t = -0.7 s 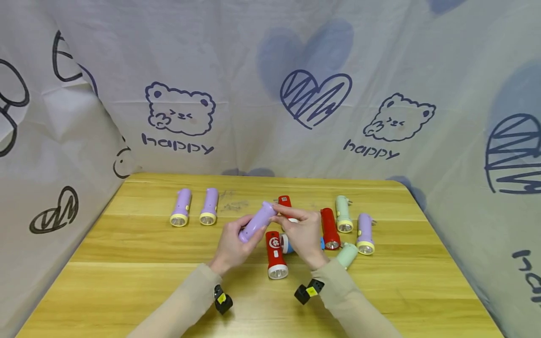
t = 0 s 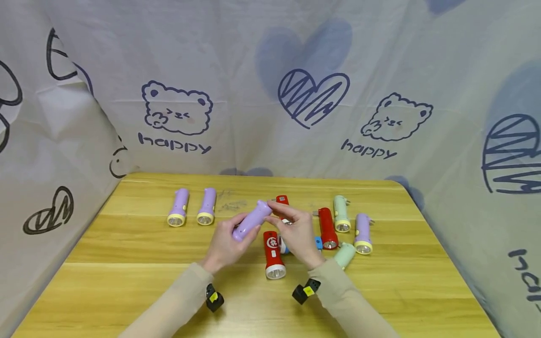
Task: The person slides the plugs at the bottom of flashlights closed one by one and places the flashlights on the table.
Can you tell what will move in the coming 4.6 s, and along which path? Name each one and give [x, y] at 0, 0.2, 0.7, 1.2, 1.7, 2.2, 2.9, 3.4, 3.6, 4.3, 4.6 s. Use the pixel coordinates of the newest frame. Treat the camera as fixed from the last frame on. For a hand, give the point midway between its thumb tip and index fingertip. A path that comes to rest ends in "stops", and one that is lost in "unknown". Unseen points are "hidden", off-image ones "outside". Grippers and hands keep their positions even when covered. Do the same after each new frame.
purple flashlight with yellow rim: [251, 223] [250, 221] [249, 223] [251, 221] [256, 225] [251, 222] [238, 201] [240, 203] stops
left hand: [257, 219] [256, 219] [255, 219] [256, 218] [256, 229] [251, 224] [237, 203] [238, 202] [239, 206] stops
right hand: [264, 209] [264, 208] [261, 209] [263, 206] [269, 207] [271, 205] [281, 214] [279, 216] stops

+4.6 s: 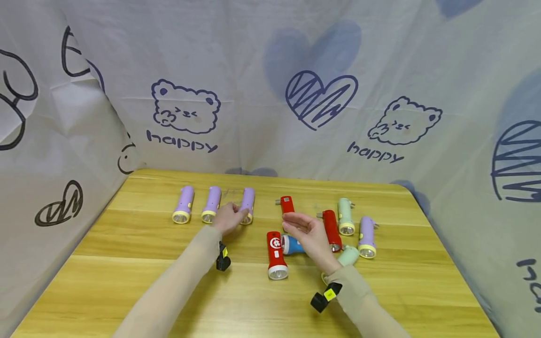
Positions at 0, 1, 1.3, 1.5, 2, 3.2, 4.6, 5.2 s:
red flashlight with white rim: [288, 212] [288, 212] [288, 212] [288, 212] [288, 214] [290, 212] [299, 225] [296, 235]
left hand: [243, 209] [246, 205] [247, 209] [246, 213] [253, 226] [252, 225] [250, 204] [266, 199]
right hand: [282, 218] [293, 212] [290, 205] [285, 202] [283, 205] [286, 213] [293, 218] [290, 227]

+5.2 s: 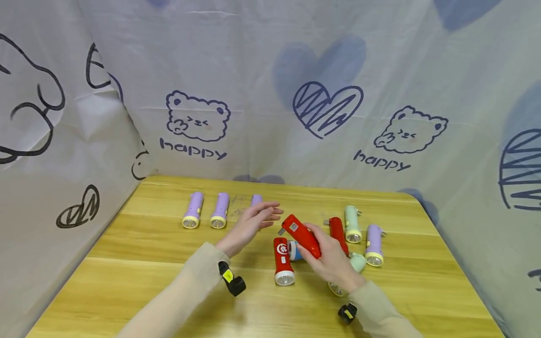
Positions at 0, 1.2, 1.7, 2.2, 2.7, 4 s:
left hand: [274, 204] [286, 221] [287, 222] [287, 224] [285, 224] [280, 219]
right hand: [296, 233] [293, 239] [292, 237] [291, 239] [289, 239] [286, 240]

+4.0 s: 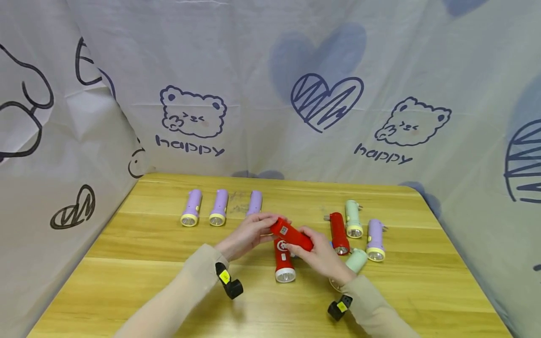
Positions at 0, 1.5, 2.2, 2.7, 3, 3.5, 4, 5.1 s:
red flashlight with white rim: [293, 236] [283, 232] [279, 229] [290, 210] [290, 204] [286, 206] [287, 210] [285, 212]
left hand: [280, 216] [268, 212] [265, 203] [261, 211] [257, 216] [251, 222] stops
right hand: [285, 237] [282, 234] [279, 230] [289, 214] [286, 207] [282, 210] [284, 215] [284, 214]

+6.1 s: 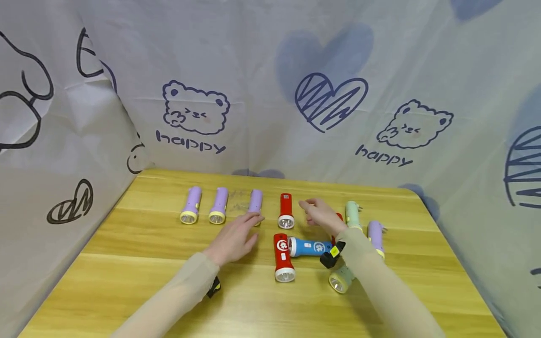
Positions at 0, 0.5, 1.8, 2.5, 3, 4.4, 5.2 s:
all-red flashlight: [337, 231] [337, 231] [338, 232] [337, 225] [326, 222] [307, 226] [304, 222]
left hand: [261, 222] [286, 224] [295, 232] [290, 229] [283, 220] [285, 200] [286, 204]
right hand: [300, 201] [334, 204] [320, 233] [327, 217] [323, 215] [296, 224] [296, 222]

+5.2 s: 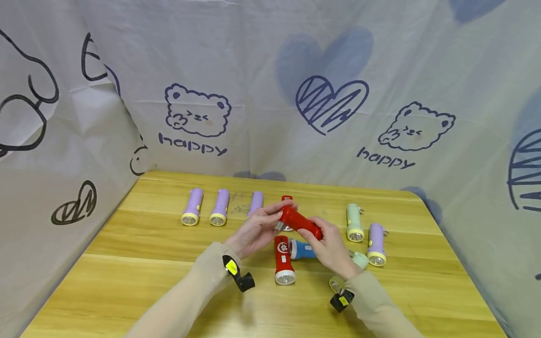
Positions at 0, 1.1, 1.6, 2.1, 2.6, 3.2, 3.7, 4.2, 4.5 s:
all-red flashlight: [302, 223] [298, 231] [297, 231] [299, 236] [299, 237] [299, 236] [300, 237] [294, 245] [291, 242]
left hand: [286, 205] [285, 211] [284, 208] [288, 219] [289, 219] [287, 216] [286, 219] [281, 216] [280, 212]
right hand: [296, 224] [294, 231] [294, 231] [294, 233] [294, 235] [295, 235] [295, 237] [291, 248] [290, 247]

